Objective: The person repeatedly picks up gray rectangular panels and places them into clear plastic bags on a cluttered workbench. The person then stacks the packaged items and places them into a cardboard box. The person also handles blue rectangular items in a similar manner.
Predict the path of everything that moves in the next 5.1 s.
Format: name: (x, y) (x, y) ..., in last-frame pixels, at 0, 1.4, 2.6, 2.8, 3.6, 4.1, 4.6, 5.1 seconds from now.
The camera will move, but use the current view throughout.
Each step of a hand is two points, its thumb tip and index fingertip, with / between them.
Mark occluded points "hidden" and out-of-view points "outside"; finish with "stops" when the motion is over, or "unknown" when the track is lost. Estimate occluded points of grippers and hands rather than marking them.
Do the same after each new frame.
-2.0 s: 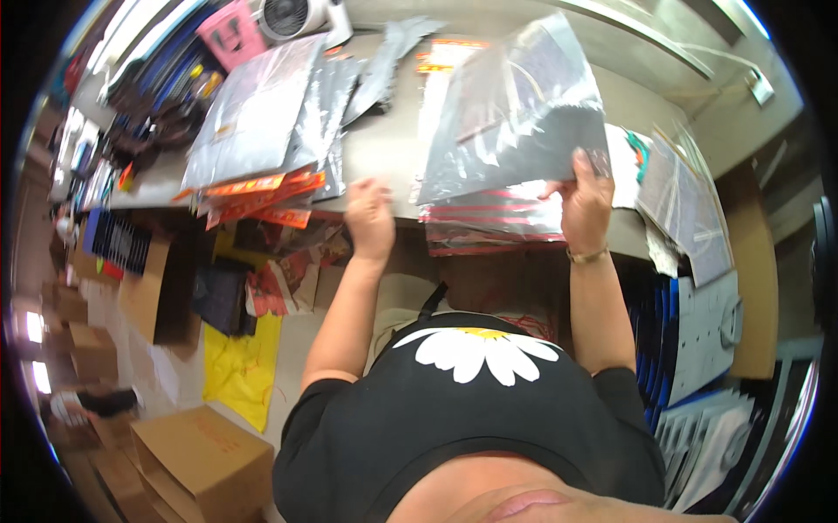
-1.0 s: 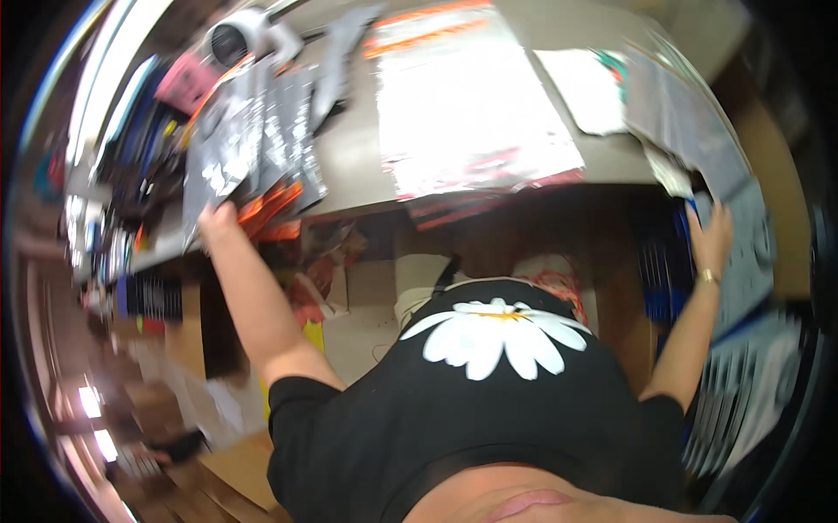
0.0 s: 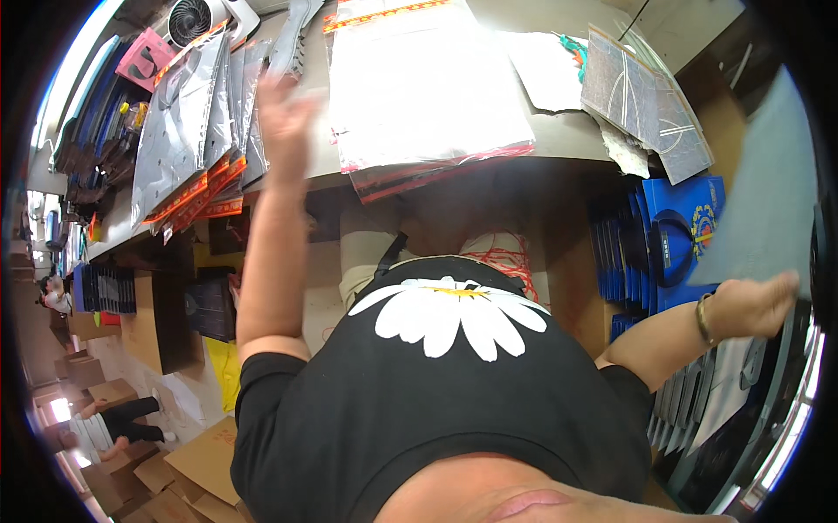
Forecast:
gray paper shirt panel: (766, 196) (656, 173) (524, 143) (515, 144) (458, 128) (465, 126) (483, 125) (443, 142)
clear plastic bag with orange header: (419, 85) (430, 78) (369, 63) (357, 64) (368, 65) (374, 59) (390, 54) (419, 21)
left hand: (316, 94)/(278, 67) (426, 118)/(422, 110) (393, 125)/(390, 117) (373, 120)/(371, 121) (354, 111)/(334, 86) (373, 114)/(335, 97) (395, 85)/(400, 80) (346, 72)/(362, 67)
right hand: (787, 277)/(775, 267) (621, 115)/(601, 121) (539, 87)/(543, 90) (536, 84)/(549, 80) (410, 131)/(373, 123) (404, 134)/(386, 108) (423, 159)/(413, 130) (534, 26)/(511, 33)

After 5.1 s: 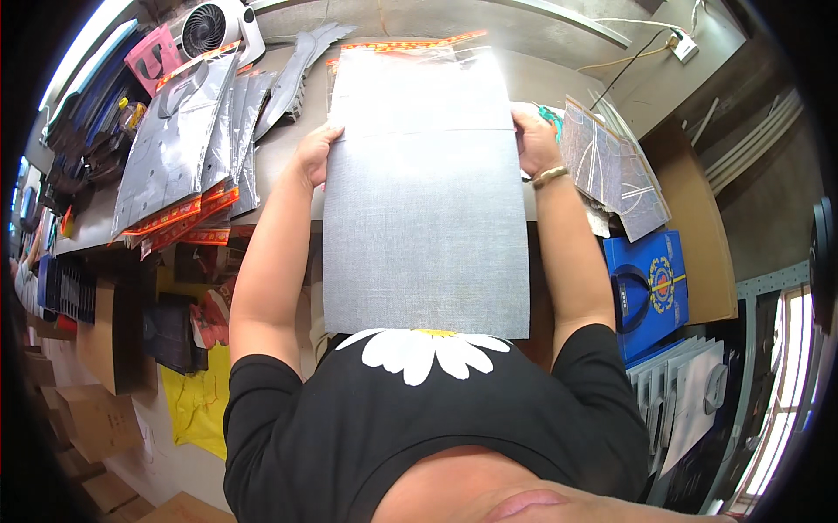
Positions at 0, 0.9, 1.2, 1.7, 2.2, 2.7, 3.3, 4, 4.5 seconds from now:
gray paper shirt panel: (426, 203) (413, 213) (424, 215) (484, 203) (449, 144) (490, 150) (474, 125) stops
clear plastic bag with orange header: (419, 85) (414, 139) (413, 204) (412, 177) (397, 138) (412, 145) (400, 110) (415, 142) (416, 121)
gray paper trousers panel: (593, 154) (593, 154) (593, 154) (593, 154) (593, 152) (591, 154) (469, 189) (463, 273) (475, 205)
left hand: (343, 124)/(357, 121) (343, 182)/(358, 192) (327, 267)/(347, 278) (331, 273)/(329, 243) (350, 168)/(324, 145) (397, 203)/(406, 179) (391, 185)/(392, 181) (406, 167)/(405, 172) (422, 169)/(429, 164)
right hand: (519, 100)/(498, 104) (489, 168)/(480, 171) (493, 255)/(478, 255) (505, 260)/(507, 280) (560, 174)/(573, 157) (563, 172)/(570, 157) (490, 267)/(530, 231) (526, 319)/(509, 307) (484, 247)/(475, 260)

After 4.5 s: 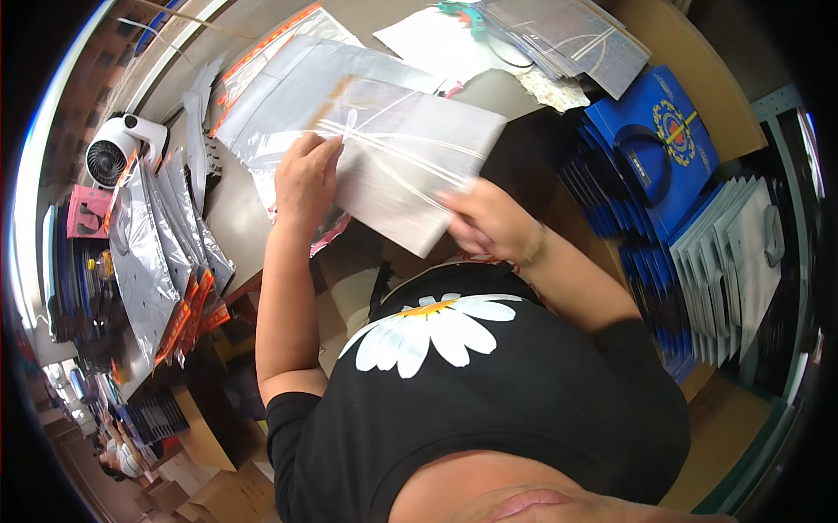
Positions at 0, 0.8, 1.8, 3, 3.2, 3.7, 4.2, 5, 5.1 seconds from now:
gray paper shirt panel: (295, 111) (328, 127) (292, 164) (299, 120) (363, 30) (262, 248) (132, 345) (150, 344) (150, 344)
clear plastic bag with orange header: (301, 111) (335, 129) (315, 141) (315, 107) (377, 21) (268, 226) (132, 349) (150, 344) (150, 344)
gray paper trousers panel: (406, 157) (309, 113) (285, 126) (272, 112) (302, 14) (300, 259) (144, 294) hidden hidden
left hand: (338, 150)/(341, 140) (363, 204)/(349, 165) (331, 246)/(335, 232) (301, 228)/(264, 210) (263, 233)/(207, 233) (190, 399)/(178, 371) (128, 336)/(132, 338) (326, 481)/(327, 507) (409, 511)/outside
right hand: (441, 194)/(438, 214) (460, 126)/(462, 118) (487, 236)/(487, 223) (378, 73)/(365, 97) outside outside (476, 226)/(462, 205) (443, 263)/(428, 252) (430, 276)/(409, 268)

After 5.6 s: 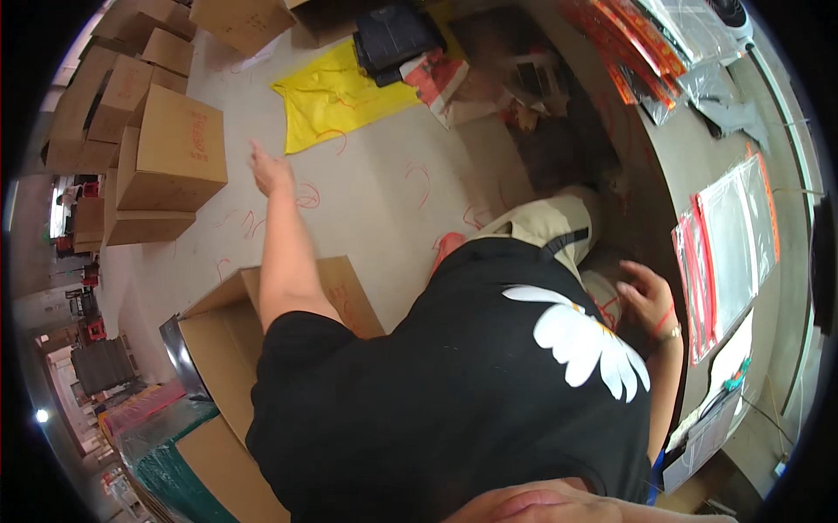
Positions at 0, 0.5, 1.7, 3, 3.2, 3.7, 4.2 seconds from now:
gray paper shirt panel: (687, 26) (687, 26) (687, 26) (669, 23) (676, 23) hidden hidden
clear plastic bag with orange header: (687, 26) (687, 26) (687, 26) (669, 23) (676, 23) hidden (736, 226)
gray paper trousers panel: hidden hidden hidden (692, 69) (697, 69) (751, 57) hidden
stack of bagged paper shirts: (655, 46) (655, 46) (655, 46) (660, 56) (665, 53) hidden (692, 154)
large open cardboard box: (249, 340) (280, 321) (379, 105) (348, 111) stops
left hand: (272, 161)/(246, 150) (230, 257)/(224, 262) (519, 88)/(480, 54) outside outside unknown
right hand: (625, 286)/(626, 264) (616, 359)/(622, 361) (643, 280)/(642, 263) (732, 108)/(709, 105) (729, 116)/(707, 113) (782, 158)/(766, 134) (738, 276)/(727, 280)

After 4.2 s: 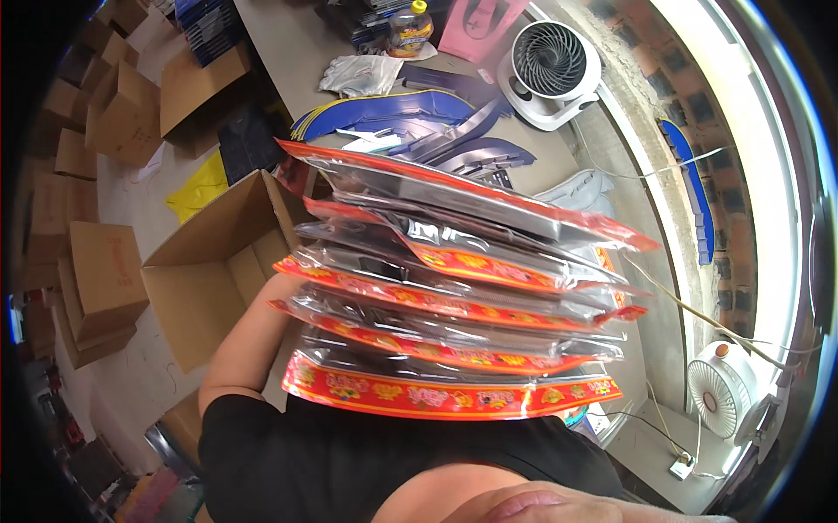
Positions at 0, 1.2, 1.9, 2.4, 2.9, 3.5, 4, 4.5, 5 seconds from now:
gray paper shirt panel: hidden (189, 226) (212, 276) (234, 277) (246, 283) stops
clear plastic bag with orange header: (452, 382) (189, 226) (212, 276) (234, 277) (246, 283) stops
gray paper trousers panel: hidden (304, 256) (247, 256) (260, 292) (265, 300) (267, 291) stops
stack of bagged paper shirts: (452, 294) (202, 216) (228, 287) (237, 280) (247, 285) (250, 274) stops
left hand: (362, 278)/(322, 192) (193, 288)/(191, 253) (199, 290)/(212, 292) (212, 291)/(214, 278) (220, 291)/(208, 285) (260, 313)/(243, 297) unknown
right hand: (553, 344)/(550, 341) (326, 140)/(349, 134) (228, 242)/(254, 246) (249, 261)/(263, 257) (263, 274)/(283, 268) (271, 268)/(287, 268) (285, 257)/(288, 271) (295, 242)/(293, 256) (317, 278)/(322, 267)

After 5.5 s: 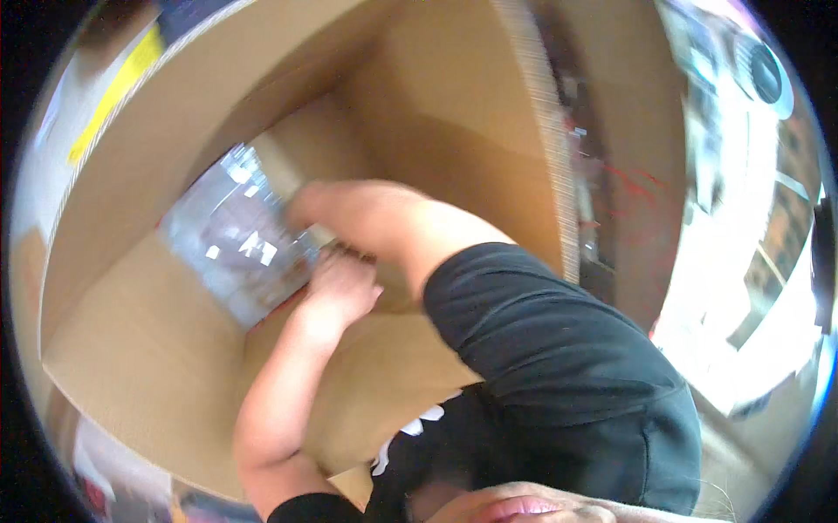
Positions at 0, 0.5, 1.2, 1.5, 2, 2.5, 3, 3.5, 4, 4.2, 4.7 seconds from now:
blue paper shirt panel: hidden (594, 421) (594, 421) (594, 421) (594, 421) (591, 423) (615, 449) (653, 391) (650, 414) (634, 408) (590, 359)
clear plastic bag with orange header: hidden (668, 285) (668, 285) (668, 285) (668, 285) (668, 285) (668, 285) (668, 285) (676, 268) (674, 261) (684, 267)
left hand: (376, 291)/(366, 258) (473, 372)/(507, 317) (320, 266)/(300, 240) (409, 253)/(392, 230) (637, 320)/(664, 314) (653, 289)/(667, 275) (624, 373)/(654, 358) (653, 393)/(655, 379) (659, 280)/(664, 272) (660, 280)/(661, 273) (663, 287)/(665, 277)
right hand: (293, 224)/(298, 216) (530, 385)/(541, 367) (649, 356)/(656, 352) (648, 357)/(656, 354) (642, 367)/(652, 370) (571, 423)/(581, 427) (595, 461)/(602, 460) (657, 463)/(662, 438) (657, 423)/(661, 411) (655, 393)/(649, 387) (644, 358)/(639, 346)

